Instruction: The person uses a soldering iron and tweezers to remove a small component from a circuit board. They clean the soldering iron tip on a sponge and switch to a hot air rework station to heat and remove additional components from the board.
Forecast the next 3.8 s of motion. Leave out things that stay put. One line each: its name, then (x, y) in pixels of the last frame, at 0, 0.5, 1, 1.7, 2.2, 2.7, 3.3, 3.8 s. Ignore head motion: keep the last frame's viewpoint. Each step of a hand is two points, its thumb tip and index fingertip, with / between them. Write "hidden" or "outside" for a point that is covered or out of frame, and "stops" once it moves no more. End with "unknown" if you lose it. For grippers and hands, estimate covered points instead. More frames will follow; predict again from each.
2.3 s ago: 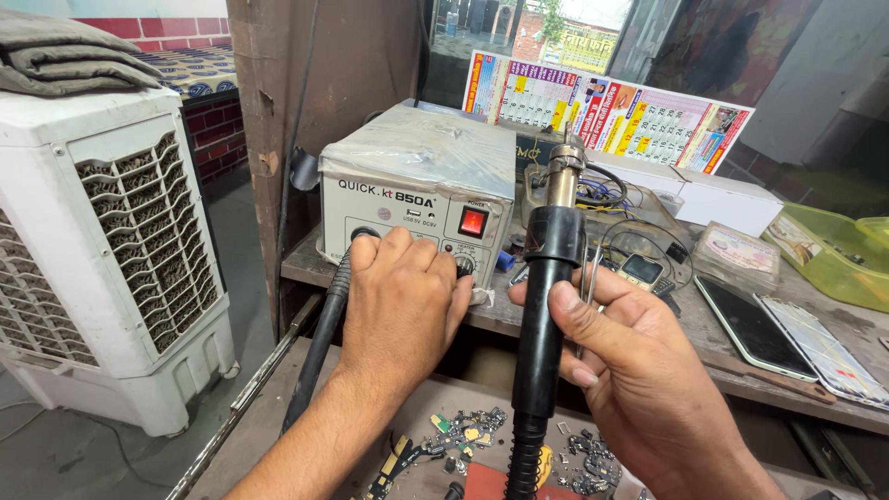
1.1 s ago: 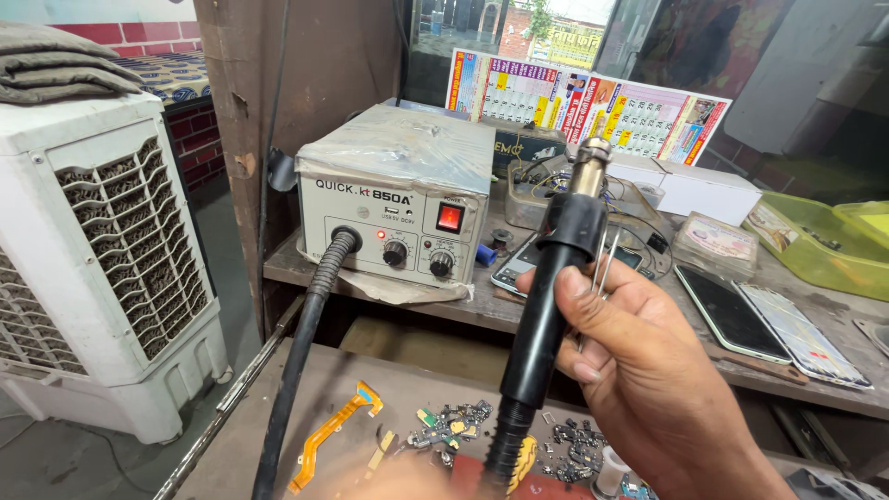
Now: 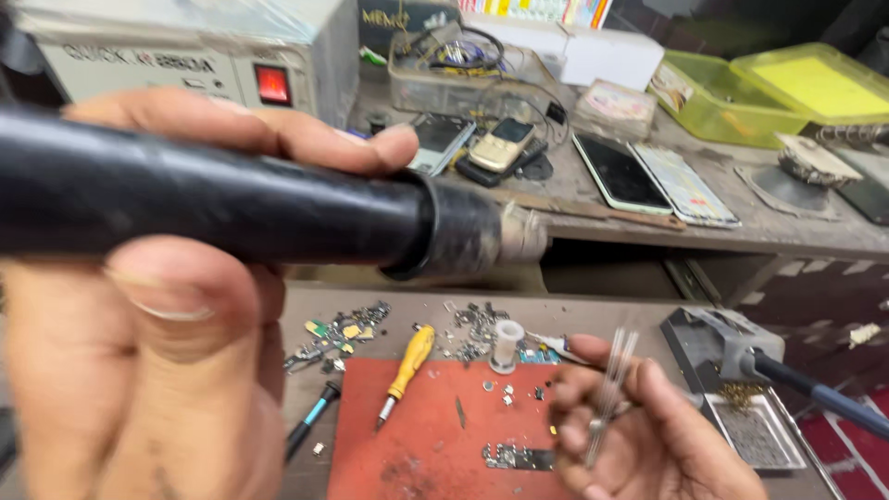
black hot air gun handpiece: (264, 208) (433, 335) (451, 335) (431, 352) (426, 353) stops
curved silver tweezers: (608, 400) (602, 458) (579, 492) (596, 438) (592, 482) (576, 489) (579, 494) (576, 486)
left hand: (335, 353)/(341, 236) (453, 358)/(445, 296) (468, 353)/(463, 302) (447, 368)/(442, 318) (443, 371)/(438, 318) (446, 374)/(438, 322) stops
right hand: (646, 372)/(574, 351) (613, 479)/(616, 447) (589, 499)/(598, 475) (610, 450)/(607, 431) (602, 487)/(596, 466) (593, 498)/(582, 477) (593, 499)/(588, 481) (592, 494)/(587, 472)

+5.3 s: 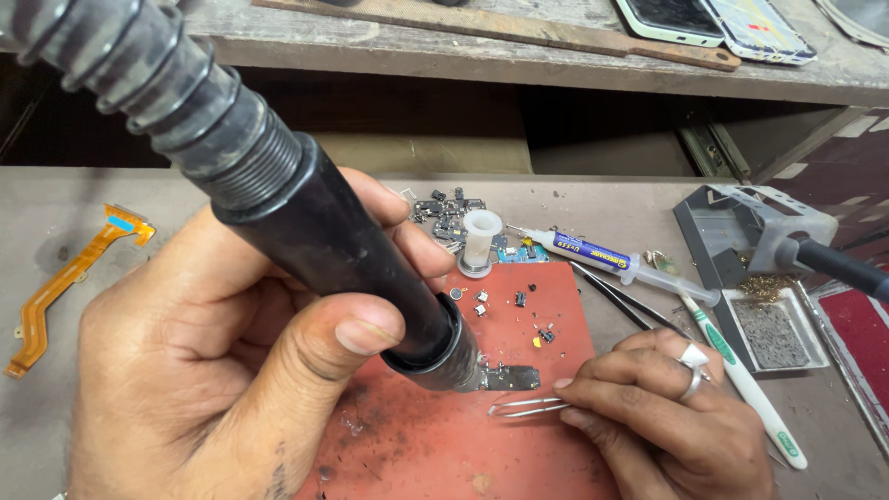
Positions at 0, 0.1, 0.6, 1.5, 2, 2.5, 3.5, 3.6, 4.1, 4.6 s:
right hand: (562, 411)/(570, 385) (562, 409)/(570, 385) (568, 405)/(574, 381) (569, 405)/(575, 386) (576, 398)/(576, 378) (573, 396)/(572, 376) (569, 427)/(582, 408) (574, 425)/(588, 404) (576, 415)/(585, 391) (570, 418)/(578, 394)

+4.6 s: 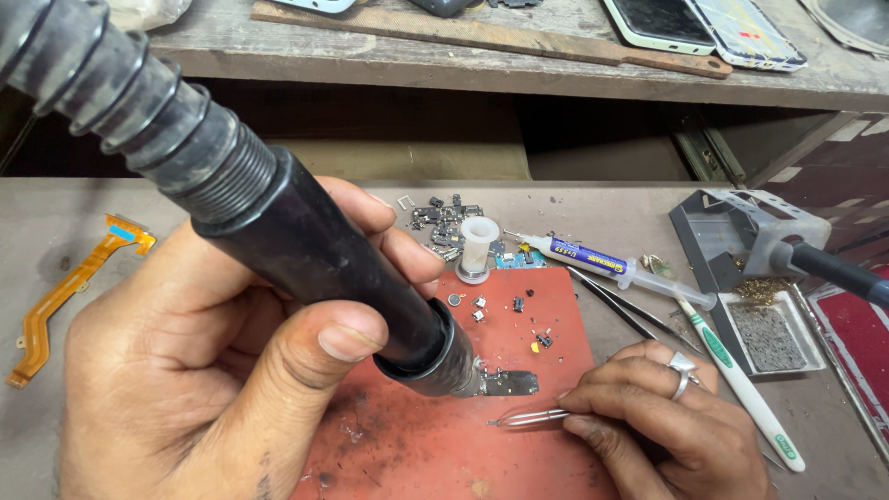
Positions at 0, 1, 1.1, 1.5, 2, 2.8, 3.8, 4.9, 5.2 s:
black hot air gun handpiece: (339, 268) (318, 261) (328, 265) stops
curved silver tweezers: (558, 414) (536, 389) (537, 389) (535, 389) (533, 390) (535, 389) (560, 422) (552, 426) (550, 437)
left hand: (370, 305)/(359, 211) (351, 299)/(343, 204) (356, 304)/(348, 208) stops
right hand: (568, 423)/(576, 400) (560, 398)/(569, 380) (556, 395)/(564, 379) (553, 394)/(560, 380) (552, 393)/(558, 380) (551, 394)/(557, 379) (571, 431)/(582, 418) (561, 430)/(577, 420) (562, 446)/(571, 430)

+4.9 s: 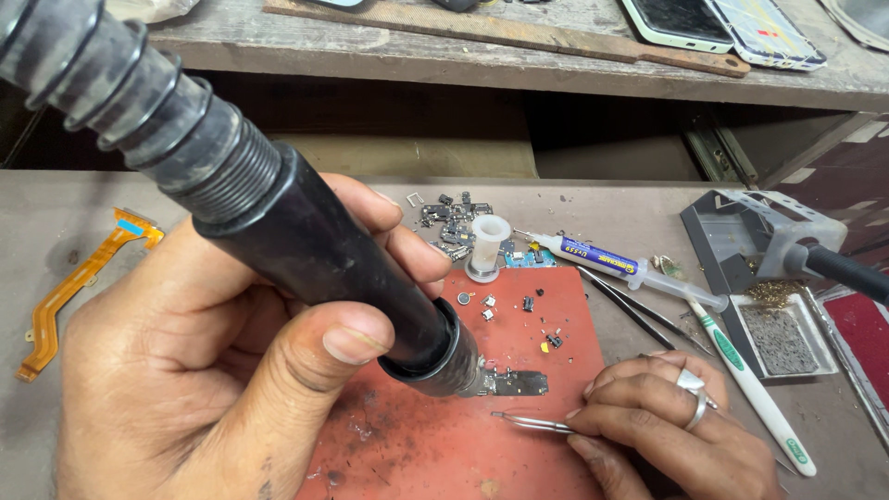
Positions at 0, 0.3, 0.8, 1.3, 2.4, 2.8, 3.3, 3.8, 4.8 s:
black hot air gun handpiece: (342, 267) (341, 264) (336, 263) (333, 260) (327, 249) (318, 249) (299, 247) stops
curved silver tweezers: (563, 428) (559, 439) (570, 440) (575, 411) (581, 378) stops
flux paste syringe: (625, 268) (625, 268) (625, 268) (625, 268) (634, 263) (673, 240) (645, 435) (622, 437) (614, 441)
left hand: (375, 305)/(370, 207) (375, 305)/(370, 207) (370, 306)/(360, 205) (368, 301)/(359, 203) (359, 284)/(350, 192) (349, 290)/(344, 194) (351, 268)/(330, 190) stops
right hand: (571, 433)/(588, 423) (572, 448)/(582, 432) (619, 430)/(597, 421) (582, 415)/(595, 398) (648, 294)/(640, 250) (685, 277)/(693, 243) (686, 469)/(684, 427) (652, 461)/(663, 435) (645, 456)/(655, 440)

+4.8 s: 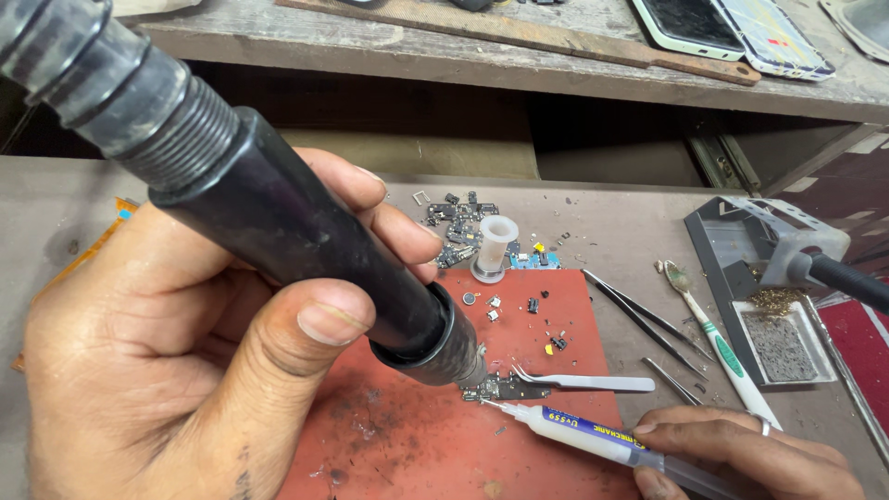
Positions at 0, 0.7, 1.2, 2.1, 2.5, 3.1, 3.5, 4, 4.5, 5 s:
black hot air gun handpiece: (313, 243) (315, 243) (314, 246) (289, 237) (283, 235) (284, 240) (282, 241) (283, 242) (230, 207) (219, 201)
flux paste syringe: (618, 444) (614, 444) (624, 446) (608, 443) (662, 443) (620, 442) (626, 445) (615, 444) (671, 328) (617, 282)
left hand: (373, 263)/(346, 189) (376, 263)/(344, 186) (373, 270)/(343, 188) (353, 259)/(331, 182) (342, 255)/(325, 178) (340, 263)/(321, 181) (337, 267)/(319, 185) (340, 268)/(320, 183) (272, 202)/(263, 132) (265, 195)/(248, 128)
right hand: (645, 460)/(655, 444) (643, 459)/(650, 443) (653, 462)/(662, 446) (640, 463)/(651, 446) (683, 455)/(699, 434) (649, 466)/(659, 440) (658, 473)/(665, 436) (666, 489)/(658, 440) (690, 368)/(714, 326) (631, 311)/(651, 272)

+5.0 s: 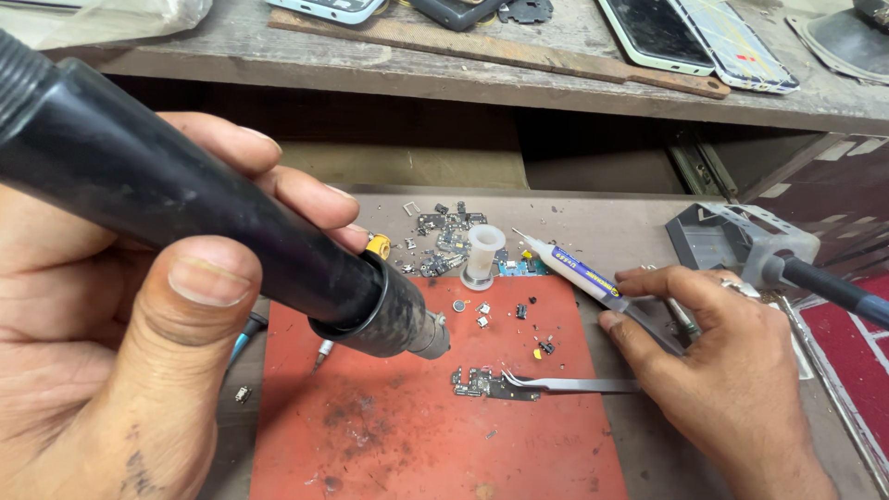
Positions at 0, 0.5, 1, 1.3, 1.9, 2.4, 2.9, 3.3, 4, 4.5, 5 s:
black hot air gun handpiece: (215, 217) (217, 217) (235, 223) (247, 229) (242, 227) (240, 224) (235, 227) (190, 207) (224, 220) stops
curved silver tweezers: (572, 385) (567, 385) (611, 388) (582, 396) (555, 419) (555, 418) (555, 420) (553, 420) (538, 392) stops
flux paste syringe: (600, 289) (582, 316) stops
left hand: (255, 210)/(242, 151) (257, 212)/(246, 152) (273, 219)/(262, 159) (276, 231)/(271, 171) (282, 218)/(264, 162) (280, 220)/(262, 163) (275, 217)/(257, 159) (214, 198)/(225, 136) (262, 215)/(249, 158) (257, 217)/(243, 157) (255, 218)/(243, 156)
right hand: (615, 316)/(633, 278) (590, 410)/(585, 374) (615, 395)/(618, 369) (592, 401)/(585, 368) (562, 427)/(564, 408) (559, 426)/(558, 406) (558, 427)/(558, 407) (558, 427)/(558, 407) (550, 398)/(556, 381) (548, 403)/(553, 384) (555, 398)/(560, 374)

